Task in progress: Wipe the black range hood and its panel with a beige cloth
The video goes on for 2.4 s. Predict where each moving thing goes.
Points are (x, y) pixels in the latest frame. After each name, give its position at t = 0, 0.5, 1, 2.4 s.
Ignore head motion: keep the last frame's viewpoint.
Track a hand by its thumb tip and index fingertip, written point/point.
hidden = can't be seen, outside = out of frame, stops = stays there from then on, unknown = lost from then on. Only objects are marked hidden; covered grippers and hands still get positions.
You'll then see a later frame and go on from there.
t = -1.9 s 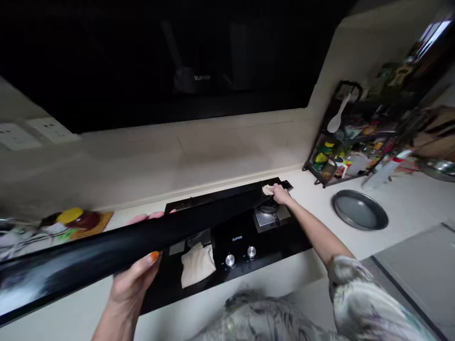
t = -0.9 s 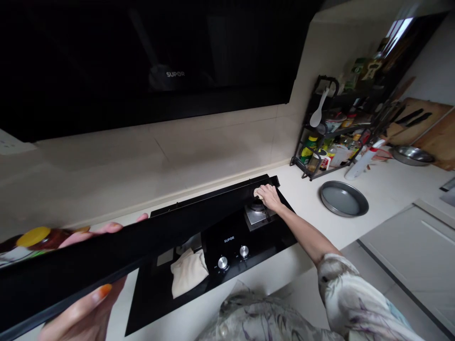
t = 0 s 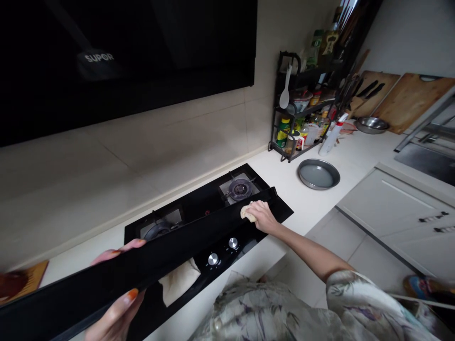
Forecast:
long black range hood grease tray: (153, 261) (153, 265) (128, 279) (156, 323)
beige wiping cloth: (247, 213) (269, 194) (273, 190) hidden
left hand: (137, 282)/(118, 254) (140, 287)/(123, 256) (146, 291)/(125, 259) outside/(116, 328)
right hand: (255, 215)/(247, 214) (270, 201)/(266, 195) (275, 195)/(273, 190) unknown

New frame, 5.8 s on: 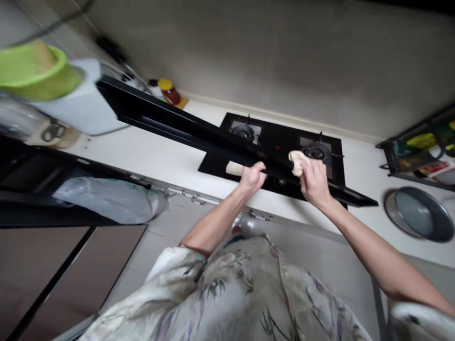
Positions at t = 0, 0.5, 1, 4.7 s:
long black range hood grease tray: (231, 149) (229, 152) (226, 156) (251, 172)
beige wiping cloth: (296, 162) (112, 81) (246, 163) hidden
right hand: (300, 169)/(293, 160) (135, 97)/(128, 87) (262, 179)/(252, 168) unknown

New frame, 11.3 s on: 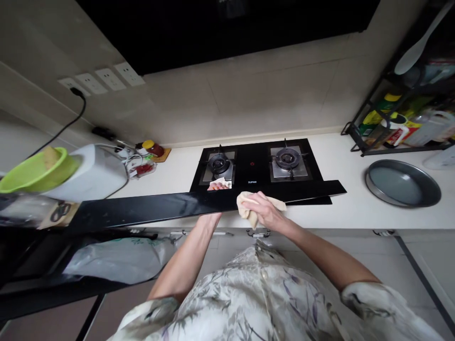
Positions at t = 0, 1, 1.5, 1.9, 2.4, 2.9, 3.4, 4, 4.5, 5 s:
long black range hood grease tray: hidden (208, 204) (214, 205) (210, 203) (209, 205) (208, 206) (208, 207) (210, 206) (210, 205) (199, 208)
beige wiping cloth: (249, 207) (252, 207) (268, 205) (268, 197) (264, 199) (263, 199) (262, 200) (259, 202) (299, 183) (225, 193)
right hand: (258, 208)/(246, 208) (261, 212)/(248, 213) (270, 207)/(258, 208) (255, 205)/(263, 196) (254, 207)/(261, 196) (255, 205)/(259, 196) (255, 209)/(258, 197) (256, 218)/(239, 207) (300, 195)/(293, 183) (221, 212)/(198, 202)

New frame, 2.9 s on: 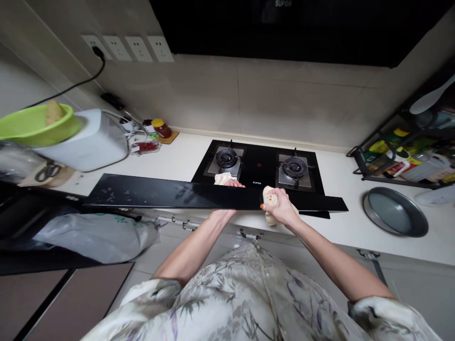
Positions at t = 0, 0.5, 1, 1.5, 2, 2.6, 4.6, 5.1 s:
long black range hood grease tray: (217, 197) (216, 198) (218, 197) (219, 196) (208, 197) (218, 198) (217, 184) (234, 195)
beige wiping cloth: (270, 201) (269, 201) (266, 202) (304, 192) (240, 187) (267, 198) (236, 175) (264, 180)
left hand: (234, 181)/(232, 188) (235, 181)/(232, 189) (232, 180)/(229, 188) (238, 179)/(233, 186) (237, 171)/(236, 177) (237, 184)/(228, 188) (260, 160)/(261, 157) (264, 171)/(258, 144)
right hand: (261, 205)/(266, 197) (261, 208)/(265, 197) (260, 217)/(246, 204) (302, 204)/(297, 191) (232, 205)/(213, 191) (262, 211)/(249, 197) (243, 190)/(225, 175) (259, 195)/(253, 181)

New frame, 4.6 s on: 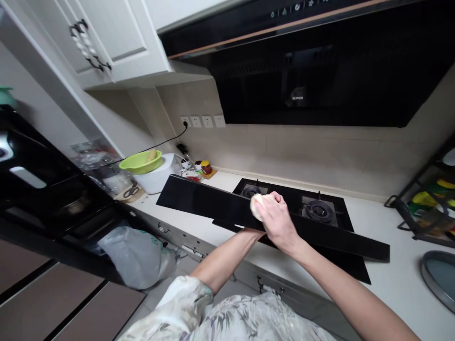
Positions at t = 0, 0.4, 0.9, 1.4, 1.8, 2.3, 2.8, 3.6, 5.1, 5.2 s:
long black range hood grease tray: (242, 211) (253, 221) (253, 220) (258, 220) (262, 220) (247, 211) (246, 214) (246, 205) (245, 199) hidden
beige wiping cloth: (257, 205) (282, 215) (357, 250) (346, 235) (322, 223) (336, 230) (286, 224) (331, 229) (324, 214) (346, 224)
left hand: (277, 195)/(280, 193) (279, 203)/(277, 182) (243, 194)/(240, 200) unknown
right hand: (261, 219)/(249, 203) (277, 229)/(272, 214) (365, 244)/(358, 236) (341, 233)/(331, 228) (317, 226)/(310, 220) (327, 227)/(319, 222) (281, 234)/(279, 223) (334, 242)/(322, 229) (326, 220)/(322, 219) (349, 231)/(343, 228)

